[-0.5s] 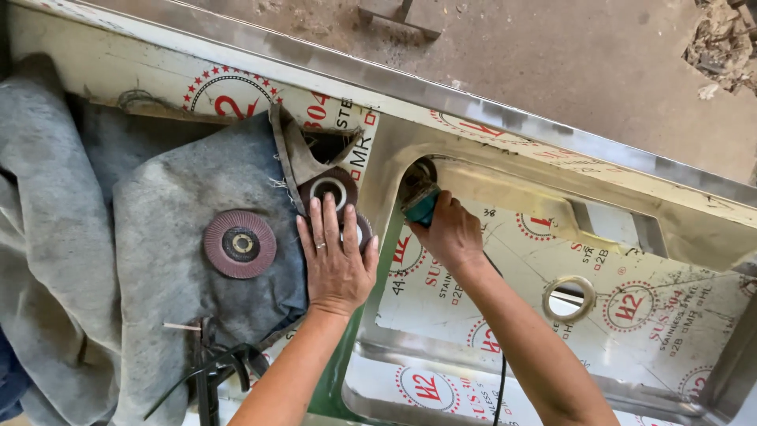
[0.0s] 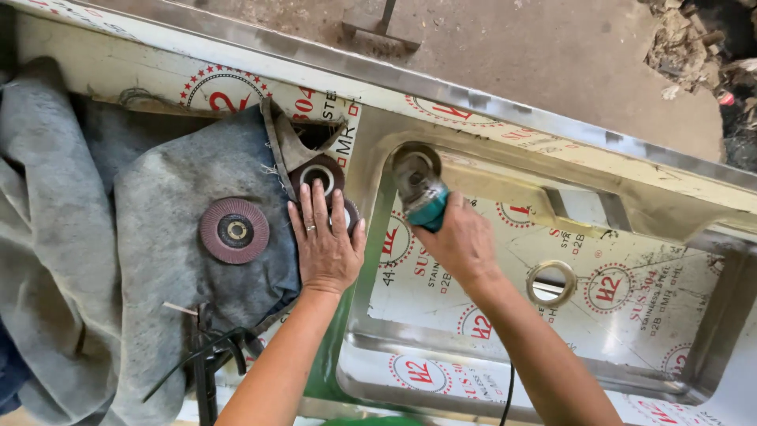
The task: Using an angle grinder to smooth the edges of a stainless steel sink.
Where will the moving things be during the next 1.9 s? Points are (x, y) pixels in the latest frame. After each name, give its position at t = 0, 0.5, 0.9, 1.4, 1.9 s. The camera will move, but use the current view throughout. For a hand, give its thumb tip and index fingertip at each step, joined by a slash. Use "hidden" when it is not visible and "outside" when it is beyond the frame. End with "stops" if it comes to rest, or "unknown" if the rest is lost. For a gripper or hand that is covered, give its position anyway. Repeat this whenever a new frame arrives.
teal angle grinder: (428, 211) (438, 230) (431, 212) (421, 207) (437, 218)
right hand: (410, 224)/(449, 206) (420, 215)/(435, 212) (414, 198)/(423, 195) (406, 190)/(420, 192) (419, 202)/(435, 196)

